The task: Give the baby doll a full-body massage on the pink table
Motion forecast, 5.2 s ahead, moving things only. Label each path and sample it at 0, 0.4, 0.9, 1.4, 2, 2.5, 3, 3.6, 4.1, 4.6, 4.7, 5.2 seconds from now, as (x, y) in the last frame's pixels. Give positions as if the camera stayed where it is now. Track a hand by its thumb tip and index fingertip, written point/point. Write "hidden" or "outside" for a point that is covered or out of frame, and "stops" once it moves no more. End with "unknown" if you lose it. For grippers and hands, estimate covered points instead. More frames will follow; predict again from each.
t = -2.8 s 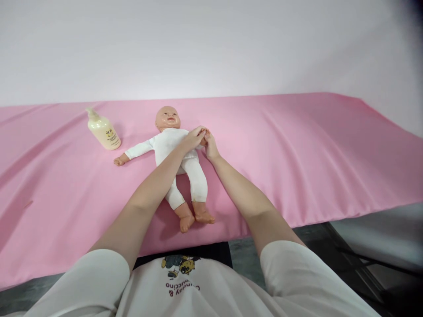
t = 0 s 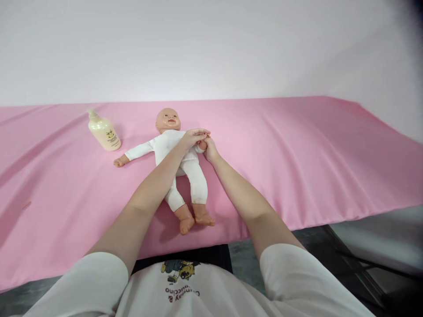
left hand: (209, 135)/(210, 133) (204, 130)/(206, 133) (207, 140)/(207, 136) (207, 136)/(208, 137) (209, 151)/(209, 132) (203, 143)/(207, 140) (183, 140)/(186, 136) (151, 165)/(153, 158) (138, 162)/(133, 149) (130, 153)/(128, 151) (128, 151)/(125, 152) (120, 148)/(127, 148)
right hand: (201, 134)/(198, 141) (194, 141)/(195, 139) (195, 139)/(194, 137) (193, 141)/(193, 136) (213, 129)/(206, 134) (217, 130)/(221, 131) unknown

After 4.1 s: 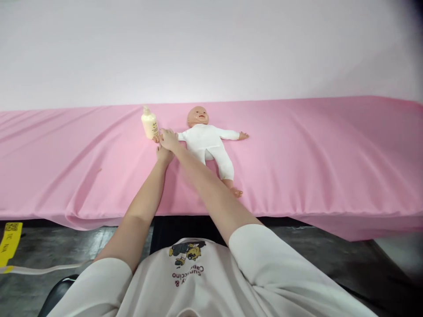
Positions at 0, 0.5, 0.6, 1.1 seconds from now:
left hand: (173, 148)/(169, 137) (168, 139)/(166, 138) (166, 138)/(165, 138) (163, 134)/(166, 135)
right hand: (162, 138)/(160, 131) (169, 140)/(169, 134) stops

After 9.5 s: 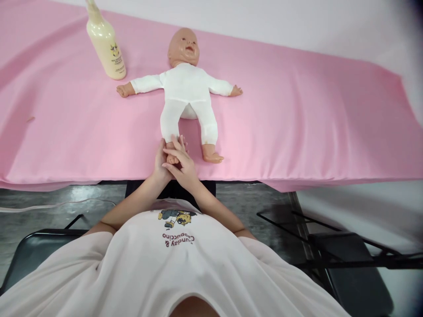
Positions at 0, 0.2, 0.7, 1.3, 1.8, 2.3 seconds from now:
right hand: (162, 163)/(160, 150) (164, 163)/(163, 157) (178, 153)/(167, 152) (182, 148)/(177, 137) (182, 148)/(175, 140) (180, 148)/(179, 138)

